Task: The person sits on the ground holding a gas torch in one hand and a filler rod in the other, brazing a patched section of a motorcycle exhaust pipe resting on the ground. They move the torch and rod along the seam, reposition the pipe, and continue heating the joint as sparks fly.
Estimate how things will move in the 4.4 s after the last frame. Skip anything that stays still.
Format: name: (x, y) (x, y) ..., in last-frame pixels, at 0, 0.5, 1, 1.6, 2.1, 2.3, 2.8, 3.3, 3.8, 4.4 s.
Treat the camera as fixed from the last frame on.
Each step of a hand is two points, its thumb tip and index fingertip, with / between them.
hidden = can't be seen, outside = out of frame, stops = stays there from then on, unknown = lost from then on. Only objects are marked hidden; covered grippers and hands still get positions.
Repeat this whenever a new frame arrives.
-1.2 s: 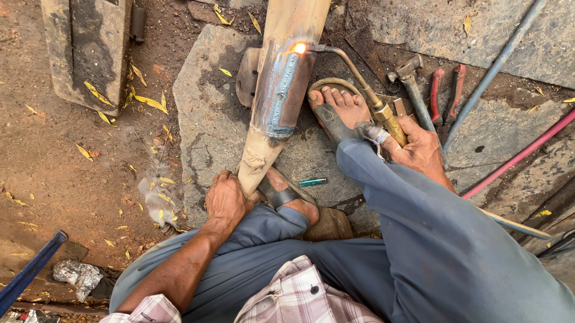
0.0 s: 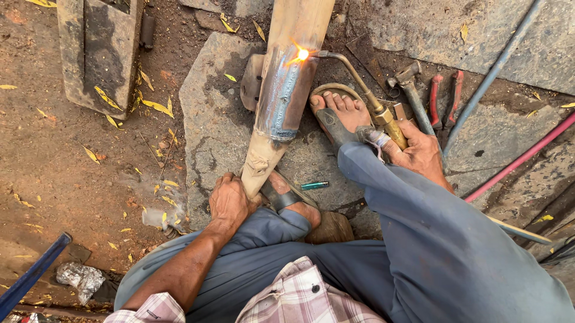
brass gas torch: (380, 115) (405, 116) (370, 115) (367, 115) (367, 115) (368, 115) (367, 115) (366, 115) (403, 108) (373, 117)
patched motorcycle exhaust pipe: (286, 83) (275, 78) stops
thin filler rod: hidden hidden hidden (310, 70) (315, 68) (313, 68) (311, 69) (307, 68) (316, 63) (329, 55)
left hand: (265, 195)/(244, 177) (259, 186)/(241, 172) (265, 102)/(264, 88) (301, 85)/(304, 73) (311, 73)/(314, 57) (309, 73)/(312, 58) (305, 75)/(306, 62) (302, 77)/(300, 66) (225, 139)/(228, 124) (315, 50)/outside
right hand: (378, 139)/(385, 132) (390, 137)/(397, 130) (361, 136)/(359, 132) (362, 140)/(361, 138) (360, 138)/(362, 136) (359, 138)/(364, 140) (361, 139)/(366, 141) (361, 140)/(366, 142) (384, 134)/(387, 131) (364, 138)/(363, 144)

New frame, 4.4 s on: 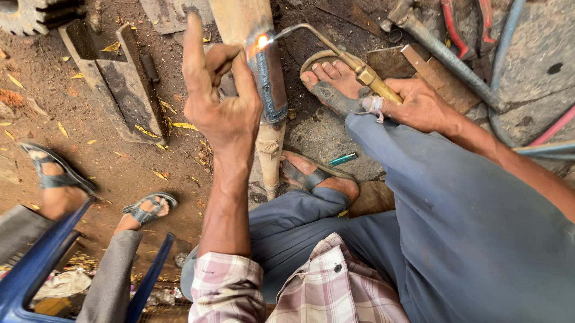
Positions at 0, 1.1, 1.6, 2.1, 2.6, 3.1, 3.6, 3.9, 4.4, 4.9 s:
brass gas torch: (366, 74) (359, 74) (358, 73) (359, 73) (358, 74) (468, 25) (488, 9) (484, 13) (503, 14) (531, 15)
patched motorcycle exhaust pipe: (258, 65) (258, 65) (258, 65) (258, 65) (258, 65) (258, 65) (266, 76) (263, 63) (181, 81) (159, 78)
thin filler rod: (249, 48) (260, 43) (261, 41) (260, 42) (261, 42) (170, 108) hidden hidden hidden hidden
left hand: (242, 44)/(184, 7) (246, 48)/outside (246, 41)/outside (252, 39)/(243, 24) (248, 41)/outside (155, 107)/(136, 99) (285, 165)/(257, 152) (282, 160)/(263, 152) (215, 189)/(185, 173) (178, 168)/(159, 149)
right hand: (359, 102)/(365, 107) (358, 103)/(365, 106) (358, 102)/(366, 104) (358, 101)/(365, 104) (360, 102)/(370, 105) (450, 63)/(445, 56) (455, 51)/(456, 46) (453, 55)/(454, 45) (452, 63)/(455, 52) (475, 62)/(481, 45)

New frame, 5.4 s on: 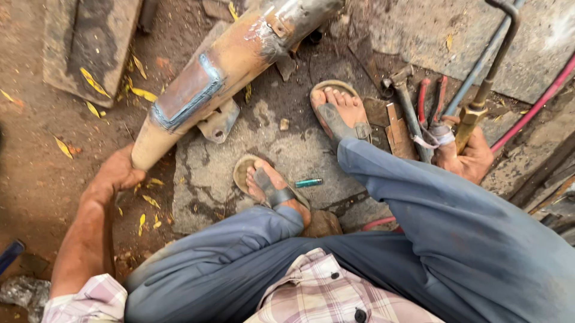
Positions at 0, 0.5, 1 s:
brass gas torch: (473, 113) (472, 112) (512, 118)
patched motorcycle exhaust pipe: (205, 83) (202, 86) (227, 93)
left hand: (161, 170)/(164, 137) (149, 192)/(129, 179) (357, 147)/(356, 144)
right hand: (442, 130)/(450, 120) (442, 128)/(449, 120) (470, 139)/(481, 134)

